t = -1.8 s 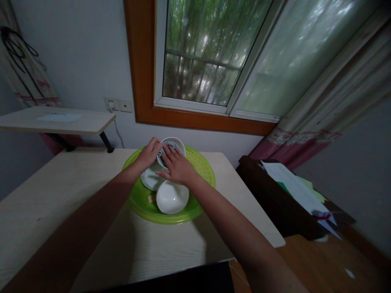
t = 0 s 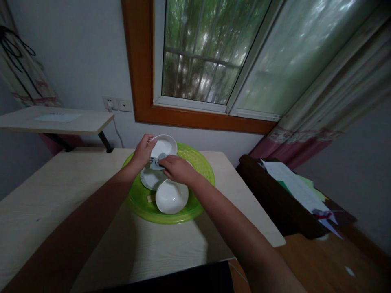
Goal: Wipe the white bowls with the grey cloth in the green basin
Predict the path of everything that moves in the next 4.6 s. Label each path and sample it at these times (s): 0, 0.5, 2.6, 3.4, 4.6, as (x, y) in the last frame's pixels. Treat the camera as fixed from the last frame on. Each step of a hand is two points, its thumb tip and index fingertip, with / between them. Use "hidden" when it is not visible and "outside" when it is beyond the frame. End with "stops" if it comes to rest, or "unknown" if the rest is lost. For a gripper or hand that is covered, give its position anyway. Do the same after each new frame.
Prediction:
white bowl: (162, 150) (156, 145) hidden (155, 174) (155, 174)
white bowl: (172, 196) (172, 196) (172, 196) (172, 196) (163, 164)
grey cloth: (158, 162) (179, 151) (184, 150) (181, 151) (189, 157)
left hand: (155, 140)/(155, 139) (148, 137)/(147, 137) unknown
right hand: (163, 170)/(159, 165) (182, 150)/(181, 151) (187, 149)/(187, 150) (184, 150)/(184, 151) (191, 152)/(191, 155)

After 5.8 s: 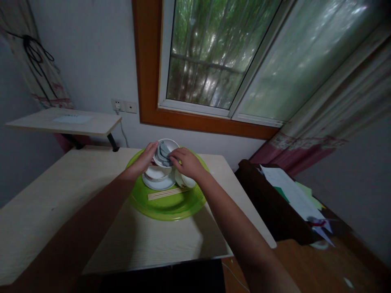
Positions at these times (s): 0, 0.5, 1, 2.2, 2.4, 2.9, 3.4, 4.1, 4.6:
right hand: (170, 159)/(169, 158) (158, 173)/(154, 160) (164, 172)/(165, 156) (158, 175)/(163, 155) (163, 173)/(169, 161) (155, 178)/(156, 165) (166, 168)/(167, 160) (153, 179)/(154, 160) (167, 164)/(165, 156)

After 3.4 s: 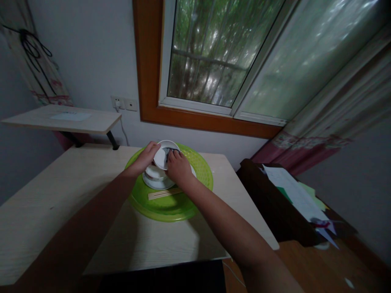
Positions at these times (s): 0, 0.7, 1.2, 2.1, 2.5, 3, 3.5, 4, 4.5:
grey cloth: (169, 154) (160, 156) (169, 152) (162, 153) (168, 151) (158, 158) (167, 152) (162, 161) (158, 160)
left hand: (161, 146)/(161, 149) (158, 145)/(160, 146) (159, 145)/(160, 146) (158, 144)/(159, 144) (159, 144)/(159, 143) (155, 143)/(157, 144) (160, 146)/(160, 147) (159, 145)/(158, 144) (155, 144)/(153, 141)
right hand: (166, 167)/(168, 159) (153, 179)/(154, 159) (167, 163)/(166, 155) (156, 176)/(155, 157) (165, 167)/(166, 156) (159, 174)/(156, 162) (165, 167)/(164, 153) (164, 170)/(163, 166) (158, 173)/(156, 161)

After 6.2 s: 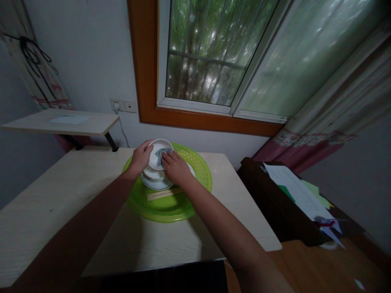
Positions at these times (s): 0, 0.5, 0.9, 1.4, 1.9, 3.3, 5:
grey cloth: (164, 155) (158, 161) (155, 161) (164, 155) (154, 161) (154, 161) (163, 155)
right hand: (163, 168)/(160, 160) (160, 175)/(157, 165) (154, 177)/(153, 165) (165, 166)/(164, 162) (158, 178)/(152, 165) (158, 179)/(151, 164) (164, 165)/(162, 162)

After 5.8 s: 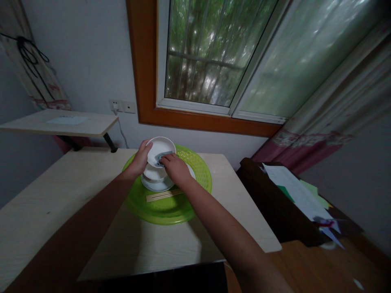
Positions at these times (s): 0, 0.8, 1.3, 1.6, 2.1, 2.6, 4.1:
grey cloth: (162, 157) (156, 162) (160, 159) (164, 152) (153, 163) (162, 156) (162, 158)
right hand: (164, 165)/(161, 163) (159, 175)/(153, 163) (162, 171)/(158, 162) (165, 167)/(161, 157) (155, 176)/(151, 163) (166, 163)/(162, 159) (165, 166)/(160, 163)

